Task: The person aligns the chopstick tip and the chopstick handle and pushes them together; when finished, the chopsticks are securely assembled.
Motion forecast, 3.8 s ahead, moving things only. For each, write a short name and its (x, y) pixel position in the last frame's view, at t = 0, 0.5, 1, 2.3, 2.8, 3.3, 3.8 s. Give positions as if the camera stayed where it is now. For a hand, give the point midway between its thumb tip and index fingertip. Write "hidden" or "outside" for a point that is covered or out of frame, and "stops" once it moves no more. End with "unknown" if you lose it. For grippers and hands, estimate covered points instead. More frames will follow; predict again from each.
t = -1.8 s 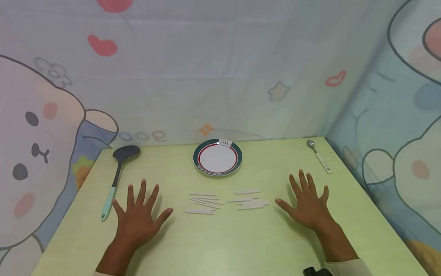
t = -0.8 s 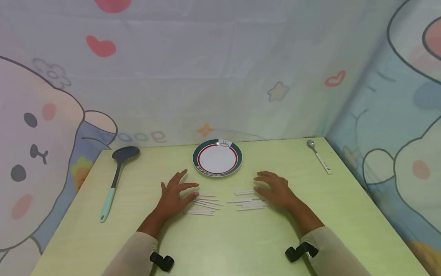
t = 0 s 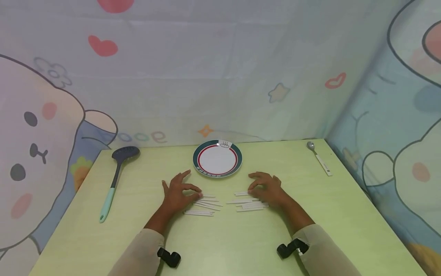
white chopstick tip: (203, 196) (203, 197) (203, 196) (197, 186) stops
white chopstick handle: (247, 193) (247, 194) (246, 192) (244, 183) (242, 182) stops
left hand: (201, 189) (200, 193) (199, 191) (197, 182) (201, 184) stops
right hand: (247, 188) (247, 189) (248, 188) (240, 180) (237, 179) stops

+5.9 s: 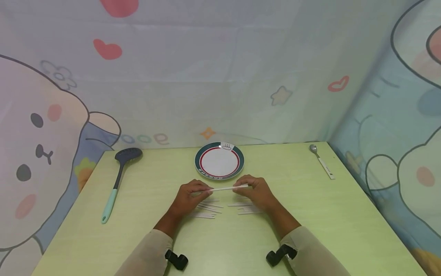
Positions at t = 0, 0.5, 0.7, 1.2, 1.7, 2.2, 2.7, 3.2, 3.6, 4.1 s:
right hand: (231, 185) (231, 185) (230, 185) (231, 184) (230, 183) (229, 184) (229, 185) (230, 187) (237, 188) (243, 193)

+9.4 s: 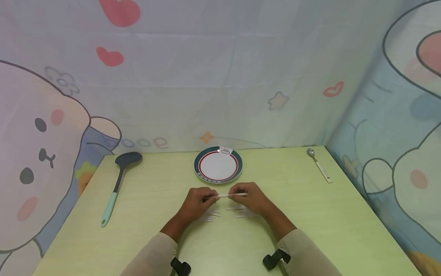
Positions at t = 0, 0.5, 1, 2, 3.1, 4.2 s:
left hand: (218, 194) (218, 193) (214, 195) (208, 196) (203, 202) (203, 202)
right hand: (227, 192) (225, 192) (232, 193) (234, 194) (244, 199) (243, 200)

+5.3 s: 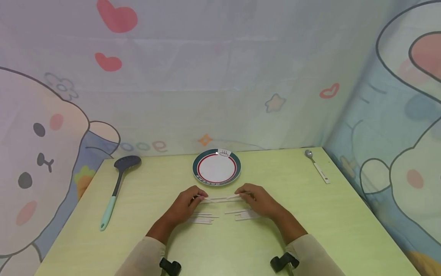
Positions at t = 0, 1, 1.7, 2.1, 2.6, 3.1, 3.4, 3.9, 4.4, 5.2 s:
white chopstick handle: (240, 195) (237, 194) (236, 195) (235, 195) (234, 195) (235, 194) (234, 195) (233, 202) (232, 204) (228, 203)
left hand: (205, 193) (207, 192) (211, 195) (213, 194) (215, 195) (212, 195) (209, 196) (206, 201) (206, 202) (203, 207)
right hand: (236, 191) (231, 192) (229, 193) (228, 192) (226, 193) (229, 192) (232, 192) (235, 199) (237, 200) (233, 204)

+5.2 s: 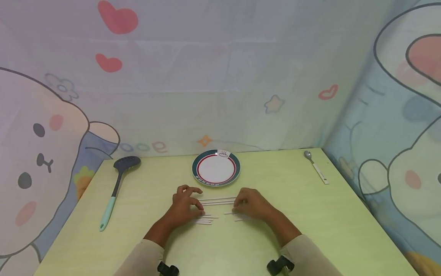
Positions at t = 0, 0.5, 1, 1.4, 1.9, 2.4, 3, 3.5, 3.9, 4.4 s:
white chopstick handle: (236, 213) (235, 213) (234, 212) (233, 209) (234, 207) (233, 203) stops
white chopstick tip: (203, 215) (203, 214) (202, 213) (200, 211) (199, 207) (201, 204) (204, 203) stops
left hand: (203, 207) (204, 208) (203, 207) (201, 206) (200, 199) (202, 198) (209, 200) stops

